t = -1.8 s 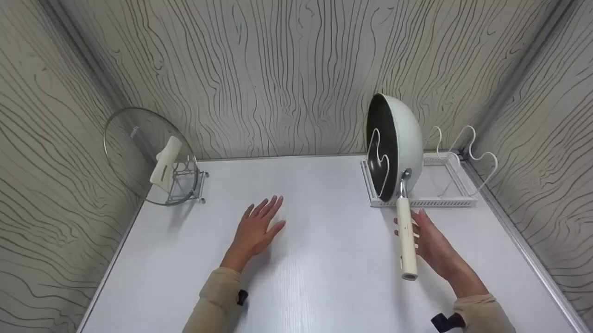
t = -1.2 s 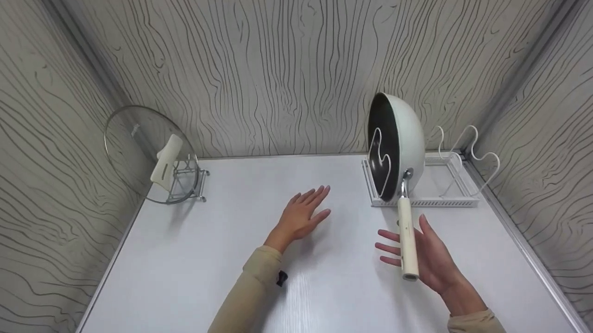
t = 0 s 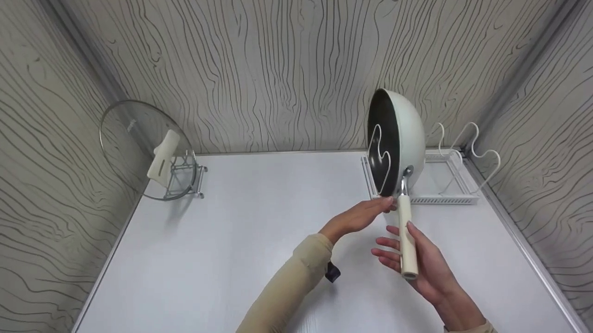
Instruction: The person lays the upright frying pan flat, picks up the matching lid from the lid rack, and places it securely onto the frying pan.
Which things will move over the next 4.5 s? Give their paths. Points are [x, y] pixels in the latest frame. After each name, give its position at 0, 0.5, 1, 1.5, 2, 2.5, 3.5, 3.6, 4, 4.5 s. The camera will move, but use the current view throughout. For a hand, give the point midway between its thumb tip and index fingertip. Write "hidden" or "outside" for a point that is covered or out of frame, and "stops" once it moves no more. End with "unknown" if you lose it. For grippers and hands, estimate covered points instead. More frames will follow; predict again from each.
left hand: [401, 210] [415, 206] [418, 201] [420, 203] stops
right hand: [404, 232] [403, 233] [402, 234] [404, 234] [404, 235] [402, 236] [397, 246] stops

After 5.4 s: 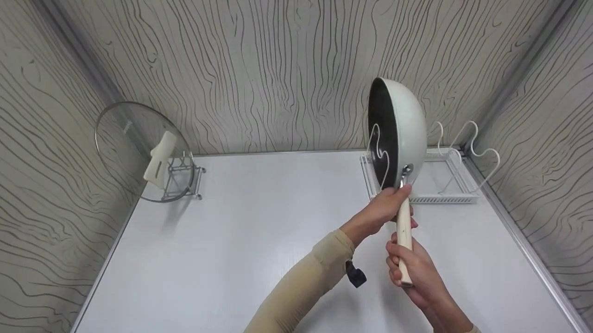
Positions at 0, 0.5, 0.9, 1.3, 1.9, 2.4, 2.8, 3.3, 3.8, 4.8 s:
white frying pan with dark interior and cream handle: [398, 139] [399, 136] [399, 135] [400, 133] [401, 130] [402, 128] [403, 125] [405, 122] [407, 119] [410, 115]

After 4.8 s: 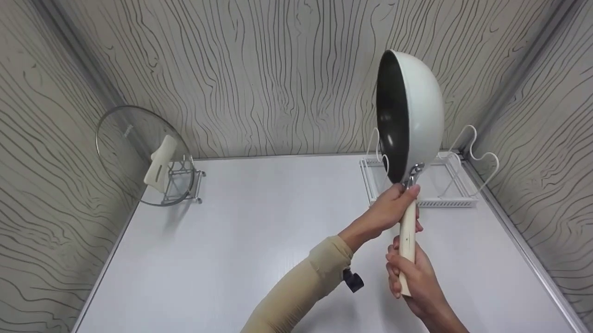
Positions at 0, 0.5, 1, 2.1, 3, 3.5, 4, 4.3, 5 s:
white frying pan with dark interior and cream handle: [410, 119] [411, 118] [411, 117] [413, 115] [414, 115] [415, 112] [417, 108] [413, 108] [406, 112]

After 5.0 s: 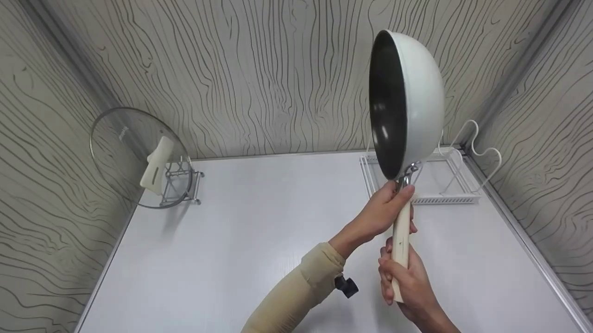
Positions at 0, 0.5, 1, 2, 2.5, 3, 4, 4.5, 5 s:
white frying pan with dark interior and cream handle: [406, 108] [399, 111] [393, 113] [382, 119] [379, 121] [375, 125] [369, 132] [362, 136] [356, 140]
left hand: [420, 200] [415, 200] [410, 202] [402, 202] [400, 202] [396, 204] [390, 206] [385, 208] [381, 208]
right hand: [387, 261] [385, 263] [381, 263] [375, 263] [373, 263] [370, 261] [367, 261] [364, 261] [361, 261]

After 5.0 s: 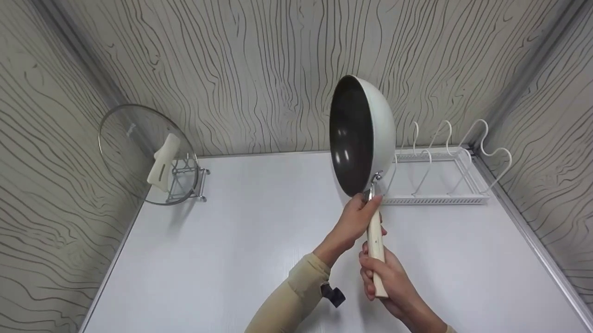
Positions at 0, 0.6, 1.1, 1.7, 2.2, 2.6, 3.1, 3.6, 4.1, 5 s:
white frying pan with dark interior and cream handle: [363, 139] [358, 142] [352, 145] [349, 148] [344, 150] [341, 152] [338, 153] [337, 156] [335, 158] [331, 159]
left hand: [387, 208] [382, 210] [377, 212] [374, 213] [370, 215] [369, 216] [366, 216] [364, 218] stops
right hand: [366, 260] [361, 263] [358, 263] [357, 264] [355, 265] stops

